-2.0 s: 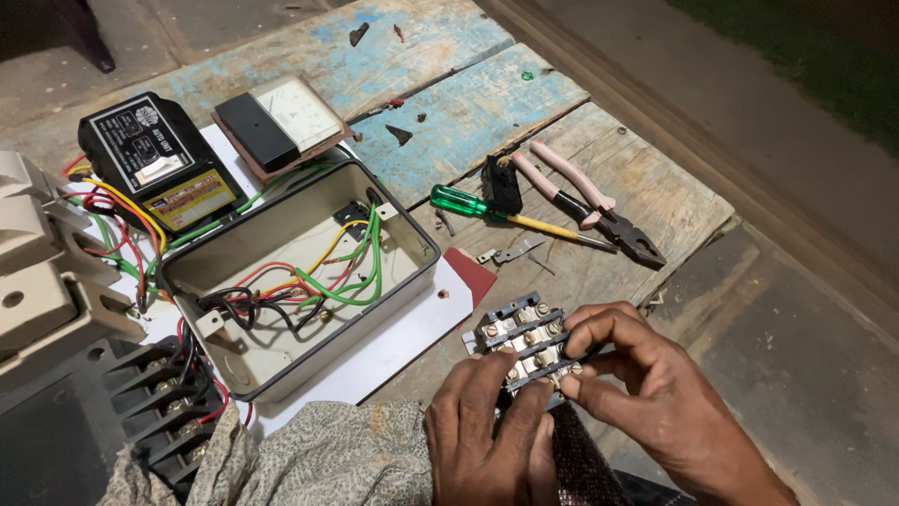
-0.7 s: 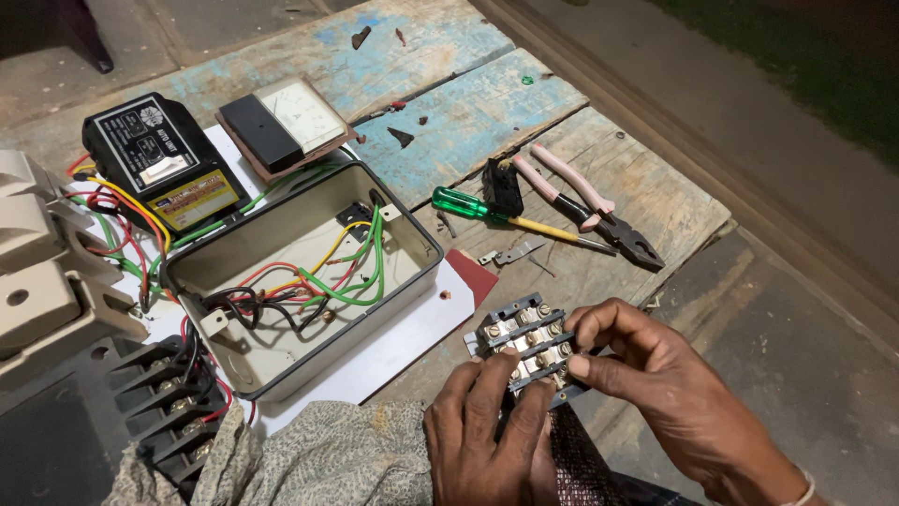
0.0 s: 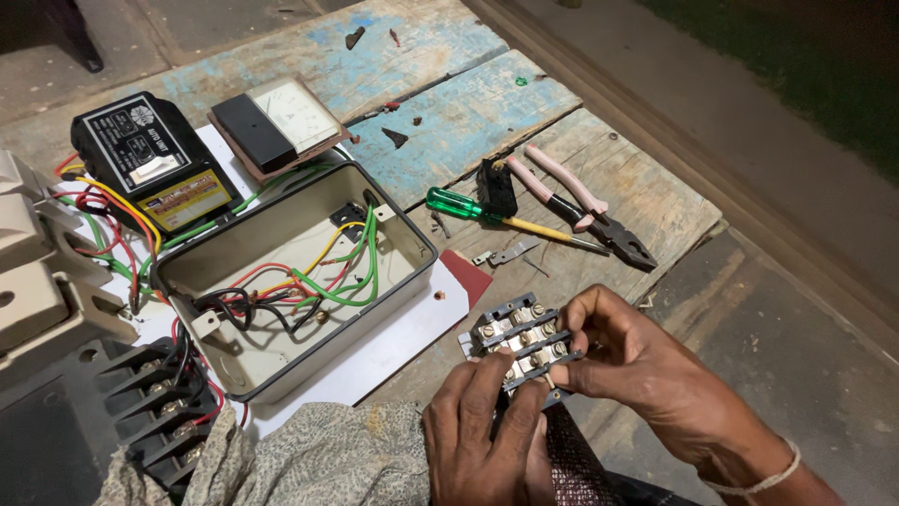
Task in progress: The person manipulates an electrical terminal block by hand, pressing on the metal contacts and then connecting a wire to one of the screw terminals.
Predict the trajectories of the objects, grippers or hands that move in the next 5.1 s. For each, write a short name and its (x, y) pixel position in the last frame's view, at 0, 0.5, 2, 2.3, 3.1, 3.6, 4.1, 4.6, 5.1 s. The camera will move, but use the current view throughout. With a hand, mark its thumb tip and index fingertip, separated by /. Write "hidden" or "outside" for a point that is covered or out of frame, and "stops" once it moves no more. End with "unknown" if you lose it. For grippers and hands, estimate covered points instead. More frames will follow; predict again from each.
black contactor block with screw terminals: (521, 351) (525, 352) (524, 347) (528, 352) (524, 354) (532, 362) (530, 366) (540, 370) (532, 369)
left hand: (537, 424)/(541, 389) (542, 418)/(542, 387) (542, 425)/(543, 387) (544, 423)/(542, 389) (538, 419)/(523, 375) (514, 426)/(523, 343) (524, 434)/(517, 318) (535, 436)/(510, 310) (542, 439)/(495, 304)
right hand: (555, 380)/(574, 344) (581, 374)/(578, 345) (562, 373)/(568, 339) (569, 374)/(573, 342) (556, 399)/(567, 375) (566, 403)/(577, 377) (561, 403)/(578, 383) (556, 411)/(572, 328) (533, 441)/(554, 340)

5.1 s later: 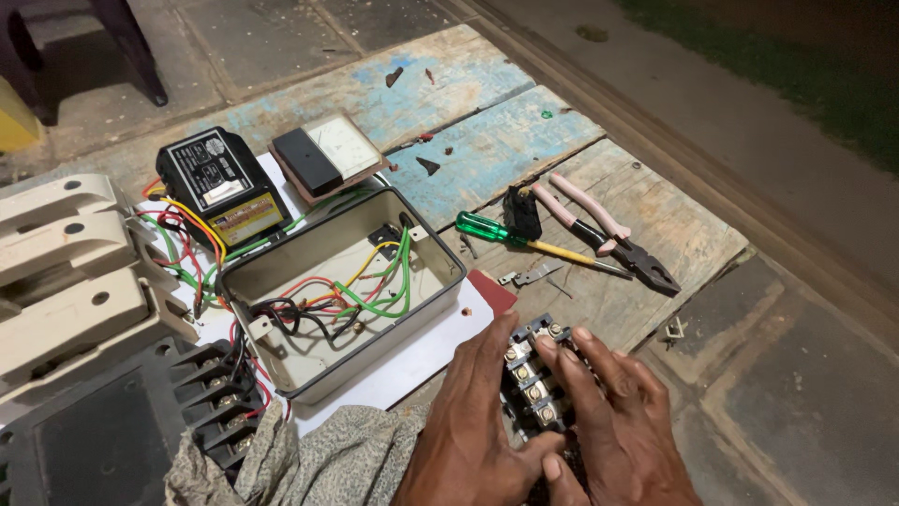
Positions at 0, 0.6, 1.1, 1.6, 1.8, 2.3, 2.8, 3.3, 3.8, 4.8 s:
black plastic contactor cover: (521, 214) (521, 214) (521, 214) (521, 214) (521, 214) (521, 214) (521, 214) (521, 214) (520, 207) (576, 357)
left hand: (554, 443)/(509, 315) (555, 448)/(518, 328) (575, 442)/(501, 339) (516, 435)/(498, 324) (527, 438)/(502, 342) (539, 378)/(512, 328) (550, 359)/(525, 330) (538, 368)/(519, 336) (523, 359)/(509, 337) (504, 378)/(505, 326)
right hand: (545, 443)/(564, 348) (531, 456)/(566, 356) (542, 449)/(588, 349) (566, 435)/(572, 337) (577, 434)/(550, 329) (591, 330)/(554, 330) (561, 356)/(535, 330) (556, 363)/(530, 336) (517, 231)/(560, 228) (597, 385)/(577, 342)

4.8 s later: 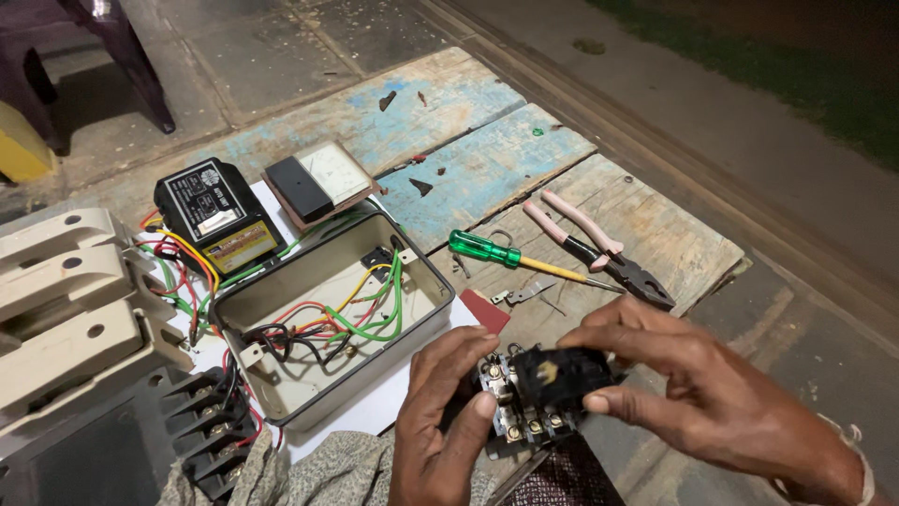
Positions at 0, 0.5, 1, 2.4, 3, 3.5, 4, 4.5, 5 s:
black plastic contactor cover: (562, 377) (537, 390) (534, 390) (538, 388) (535, 388) (536, 386) (529, 390) stops
flat metal lever with white tip: (523, 292) (523, 292) (523, 292) (522, 293) (546, 265) (583, 287) (596, 335) (510, 397) (438, 399)
left hand: (490, 399)/(491, 346) (526, 424)/(511, 369) (517, 420)/(505, 363) (472, 385)/(484, 351) (464, 382)/(474, 353) (479, 396)/(485, 363) (442, 399)/(447, 359) (483, 430)/(489, 386) (404, 394)/(415, 391)
right hand: (586, 405)/(567, 360) (558, 418)/(541, 361) (570, 413)/(550, 363) (547, 301)/(537, 286) (553, 260)/(546, 260) (610, 280)/(584, 283) (616, 321)/(578, 312) (560, 408)/(540, 371) (463, 354)/(456, 338)

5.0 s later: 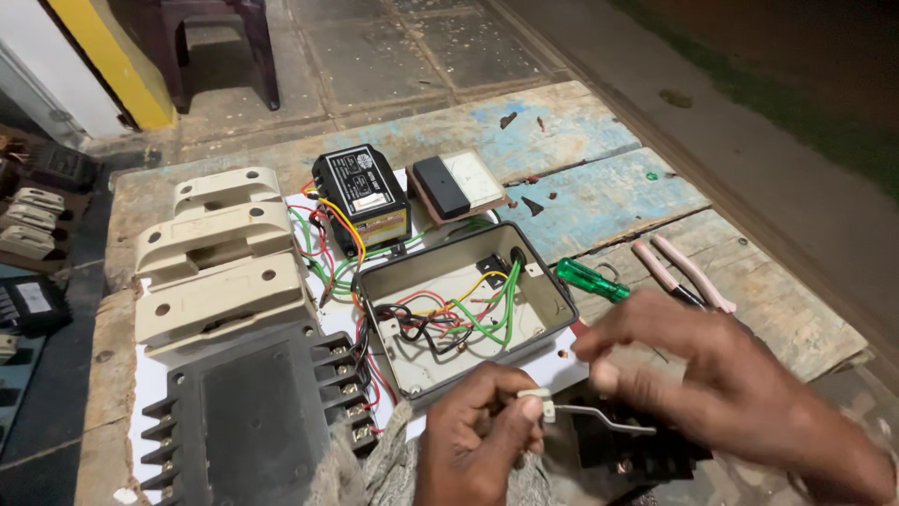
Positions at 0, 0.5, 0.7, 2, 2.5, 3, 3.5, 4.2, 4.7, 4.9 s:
flat metal lever with white tip: (583, 413) (496, 375) hidden hidden hidden hidden hidden hidden (511, 367) (523, 365)
small thin metal pin: hidden hidden hidden hidden hidden hidden hidden hidden (546, 309) (570, 333)
left hand: (535, 400)/(540, 400) (505, 362)/(488, 366) (517, 378)/(495, 372) (524, 398)/(502, 382) (516, 394)/(498, 381) (518, 390)/(500, 381) (517, 393)/(503, 384) (518, 396)/(501, 382) (516, 371)/(506, 370) (545, 361)/(530, 343)
right hand: (601, 377)/(586, 360) (494, 254)/(499, 244) (503, 267)/(507, 254) (507, 259)/(510, 257) (500, 258)/(511, 259) (499, 260)/(508, 259) (501, 266)/(513, 266) (489, 257)/(492, 248) (558, 307)/(554, 303) (585, 332)/(582, 325)

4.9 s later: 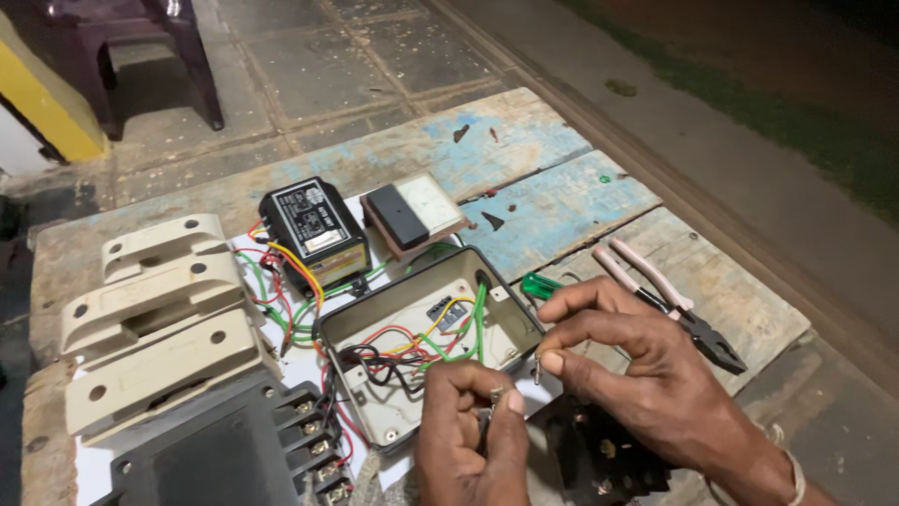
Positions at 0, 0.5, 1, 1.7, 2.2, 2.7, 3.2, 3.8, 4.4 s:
flat metal lever with white tip: (492, 408) (519, 424) (516, 420) (507, 435) (551, 452) (546, 465) (584, 455) (584, 482) hidden
small thin metal pin: (537, 368) (560, 377) (550, 384) (618, 384) (559, 475) (569, 447) (577, 420) (631, 421) (599, 500)
left hand: (514, 398)/(497, 380) (557, 394)/(546, 387) (548, 393)/(545, 378) (557, 410)/(543, 380) (520, 408)/(555, 347) (511, 395)/(558, 368) (562, 428)/(563, 403) (564, 446)/(564, 434) (565, 467)/(566, 445)
right hand: (551, 367)/(547, 358) (573, 380)/(569, 367) (585, 389)/(566, 368) (636, 397)/(624, 386) (569, 478)/(574, 458) (554, 457)/(563, 452) (592, 437)/(600, 418) (645, 440)/(638, 426) outside/(619, 492)

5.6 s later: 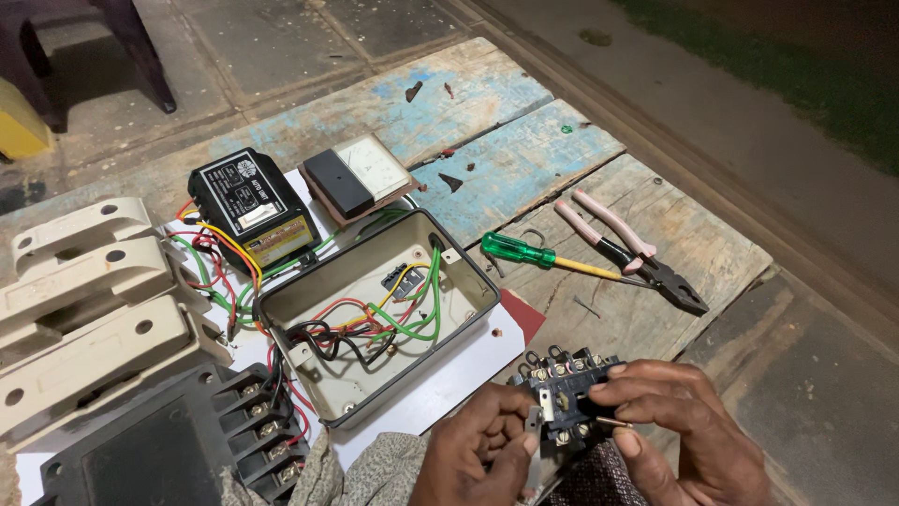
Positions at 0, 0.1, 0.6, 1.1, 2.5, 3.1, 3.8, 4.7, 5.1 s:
flat metal lever with white tip: (537, 439) (535, 442) (534, 424) (560, 416) (582, 399) (568, 366) (561, 376) (543, 357) (535, 352)
small thin metal pin: (611, 422) (610, 421) (577, 456) (594, 463) (625, 439) (601, 339) (597, 347) (559, 406) hidden
left hand: (530, 442)/(536, 410) (528, 441)/(533, 414) (514, 418)/(535, 415) (545, 405)/(555, 411) (545, 387)/(540, 390) (536, 382)/(529, 390) (539, 407)/(541, 388) (535, 401)/(541, 387) (537, 399)/(541, 386)
right hand: (619, 424)/(620, 414) (619, 423)/(620, 413) (577, 451)/(590, 445) (596, 466)/(602, 452) (645, 440)/(627, 444) (629, 344)/(618, 353) (626, 358)/(621, 360) (581, 424)/(580, 402) (578, 434)/(573, 406)

